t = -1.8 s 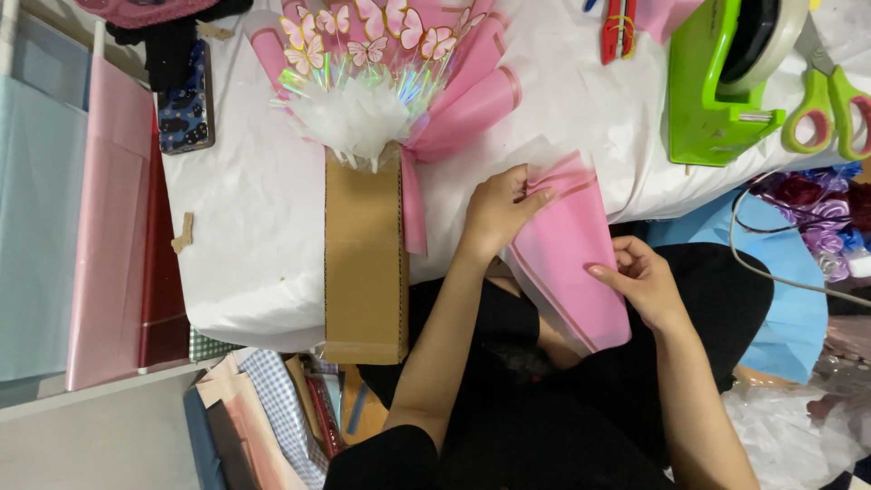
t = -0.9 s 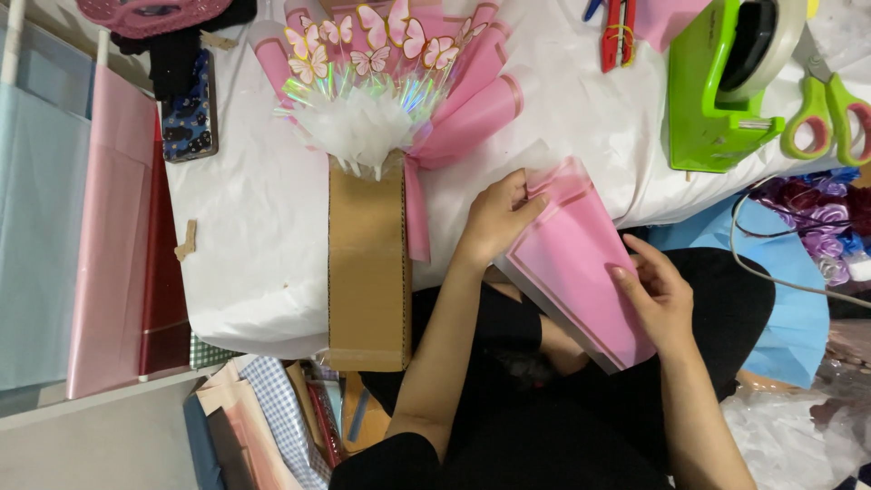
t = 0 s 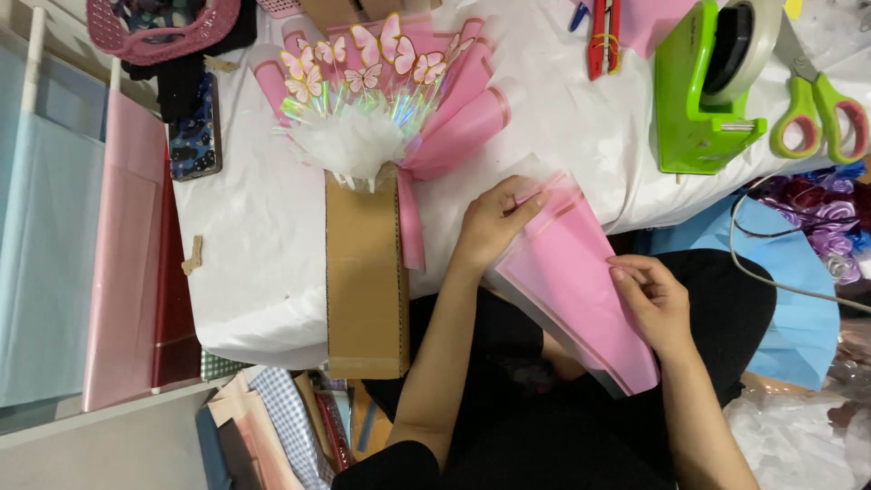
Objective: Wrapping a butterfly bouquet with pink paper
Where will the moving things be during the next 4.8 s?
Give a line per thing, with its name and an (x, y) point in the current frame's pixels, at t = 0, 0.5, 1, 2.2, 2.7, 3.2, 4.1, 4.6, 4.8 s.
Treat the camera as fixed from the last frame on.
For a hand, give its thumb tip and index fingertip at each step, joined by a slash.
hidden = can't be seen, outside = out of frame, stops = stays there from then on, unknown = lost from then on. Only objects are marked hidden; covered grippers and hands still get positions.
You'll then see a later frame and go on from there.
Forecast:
pink wrapping paper sheet: (574, 282) (569, 292) (593, 296) (560, 299) (607, 250) (589, 291) (429, 308) (437, 299) (438, 307)
butterfly bouquet with cardboard base: (372, 150) (372, 150) (372, 150) (372, 150) (370, 151) (443, 224) (499, 284) stops
left hand: (541, 199)/(535, 196) (557, 224)/(549, 220) (600, 263)/(585, 232) (543, 223)/(539, 200) (350, 325)/(343, 306) (480, 403)/(426, 346) (447, 329)/(438, 298) (448, 291)/(440, 288) (447, 294)/(438, 296)
right hand: (616, 271)/(614, 258) (599, 263)/(601, 235) (617, 241)/(615, 239) (601, 316)/(601, 307) (622, 285)/(627, 272) (620, 323)/(624, 319) (466, 331)/(463, 330) (471, 336)/(468, 337) (470, 333)/(469, 334)

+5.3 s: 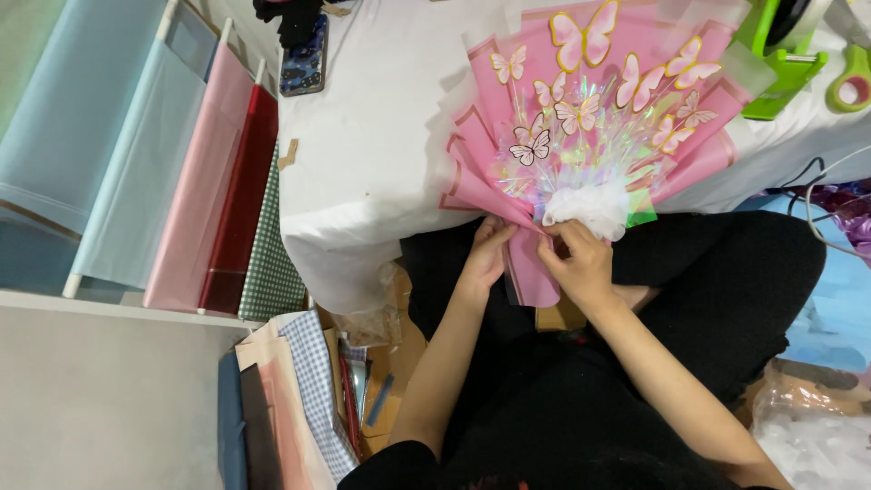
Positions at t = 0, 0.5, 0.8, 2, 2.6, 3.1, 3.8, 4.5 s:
pink wrapping paper sheet: (509, 218) (508, 217) (502, 231) (534, 241) (540, 238) (537, 238) (523, 250) (523, 244)
left hand: (518, 221)/(511, 213) (522, 217)/(514, 208) (507, 236)/(502, 226) (561, 279)/(539, 241) (539, 277)/(528, 239) (545, 267)/(530, 233) (557, 273)/(540, 258) (552, 274)/(534, 252)
right hand: (541, 234)/(544, 234) (539, 230)/(541, 232) (534, 246)/(537, 245) (577, 268)/(579, 268) (583, 254)/(587, 255) (577, 261)/(580, 259) (566, 272)/(566, 270) (568, 268)/(564, 263)

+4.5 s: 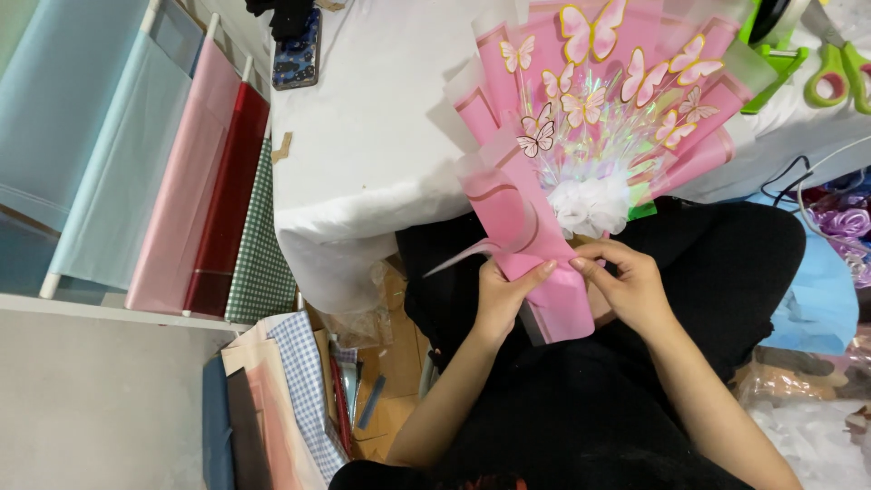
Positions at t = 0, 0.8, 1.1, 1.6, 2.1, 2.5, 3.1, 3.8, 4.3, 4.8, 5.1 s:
pink wrapping paper sheet: (528, 238) (551, 227) (547, 226) (533, 240) (533, 247) (538, 238) (542, 235) (557, 236) (569, 250) (573, 252) (548, 244)
left hand: (557, 267)/(538, 246) (480, 271)/(520, 227) (565, 274)/(544, 239) (585, 277)/(553, 246) (590, 277)/(560, 249) (595, 263)/(565, 251) (581, 279)/(541, 252) (570, 294)/(531, 226) (569, 268)/(549, 271) (578, 262)/(579, 266) (547, 306)/(530, 279)
right hand: (574, 261)/(570, 257) (598, 243)/(595, 238) (593, 246)/(591, 239) (578, 260)/(575, 254) (568, 257)/(570, 251) (574, 256)/(573, 252) (573, 263)/(571, 257) (605, 259)/(610, 258) (632, 249)/(628, 251) (628, 255)/(629, 259) (604, 266)/(608, 268)

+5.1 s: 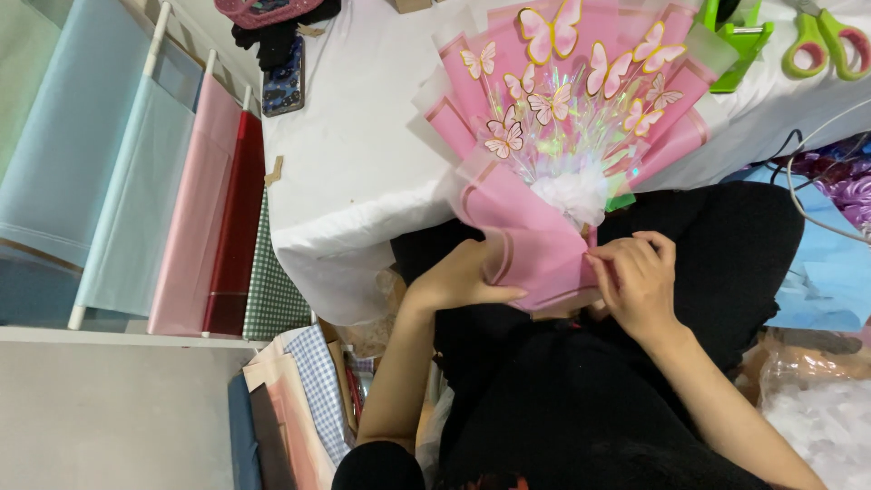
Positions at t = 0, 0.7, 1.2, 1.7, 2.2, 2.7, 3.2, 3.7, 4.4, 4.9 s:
pink wrapping paper sheet: (528, 238) (496, 204) (503, 207) (502, 215) (497, 221) (498, 226) (499, 228) (525, 242) (522, 238) (510, 250)
left hand: (527, 298)/(512, 273) (507, 284)/(465, 223) (502, 234)/(470, 200) (513, 246)/(465, 201) (506, 263)/(481, 212) (508, 272)/(495, 223) (529, 257)/(507, 232) (529, 268)/(513, 244) (516, 261)/(496, 244) (528, 268)/(506, 241)
right hand: (588, 255)/(592, 256) (532, 237)/(538, 235) (541, 250)/(541, 243) (546, 249)/(549, 237) (538, 254)/(541, 243) (538, 251)/(542, 240) (542, 262)/(544, 253) (549, 260)/(551, 251) (531, 267)/(531, 265) (529, 270)/(530, 261)

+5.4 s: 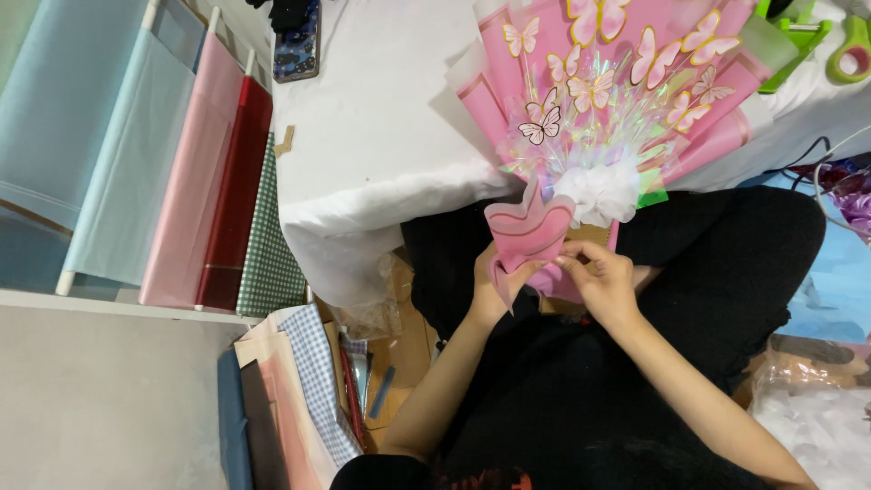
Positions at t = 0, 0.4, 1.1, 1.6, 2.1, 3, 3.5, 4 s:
pink wrapping paper sheet: (528, 242) (512, 214) (511, 210) (518, 200) (518, 209) (515, 197) stops
left hand: (552, 255)/(517, 228) (508, 237)/(468, 203) (493, 232)/(496, 212) (474, 255)/(483, 208) (527, 252)/(504, 220) (530, 225)/(525, 198) (541, 212)/(532, 189) (517, 209)/(511, 191)
right hand: (552, 258)/(554, 252) (556, 241)/(556, 236) (549, 236)/(549, 234) (556, 229)/(556, 226) (560, 227)/(559, 224) (554, 222)/(555, 218) stops

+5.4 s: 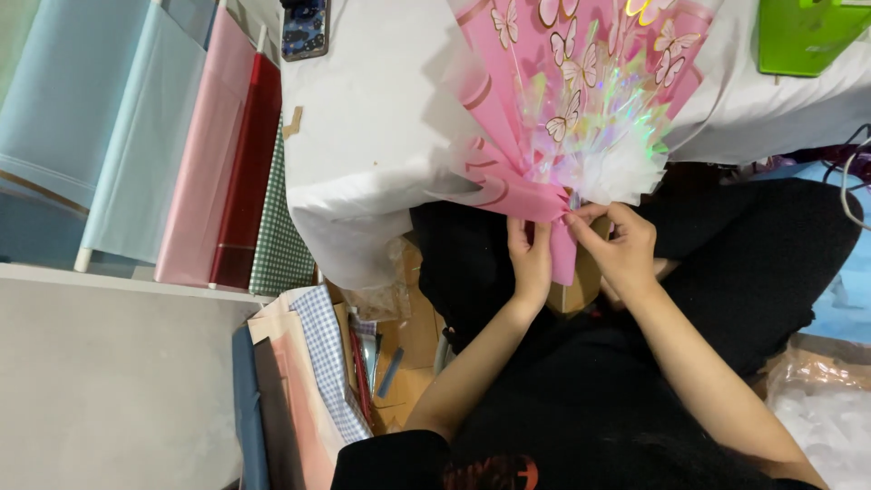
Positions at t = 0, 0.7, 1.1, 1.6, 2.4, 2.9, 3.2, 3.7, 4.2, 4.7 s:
pink wrapping paper sheet: (528, 201) (535, 199) (534, 197) (522, 197) (521, 188) (518, 190) (512, 208) (533, 212) (555, 209) (556, 212)
left hand: (550, 214)/(528, 190) (529, 210)/(506, 195) (516, 206)/(510, 193) (525, 192)/(516, 178) (529, 207)/(516, 193) (534, 224)/(520, 200) (544, 242)/(528, 213) (570, 247)/(532, 217) (578, 259)/(560, 223) (572, 256)/(562, 223)
right hand: (569, 217)/(576, 215) (565, 214)/(578, 214) (565, 211)/(575, 210) (556, 211)/(566, 209) (558, 207)/(567, 208) (550, 222)/(556, 219) (555, 231)/(559, 227) (580, 241)/(587, 232) (612, 241)/(606, 248) (613, 242)/(609, 248)

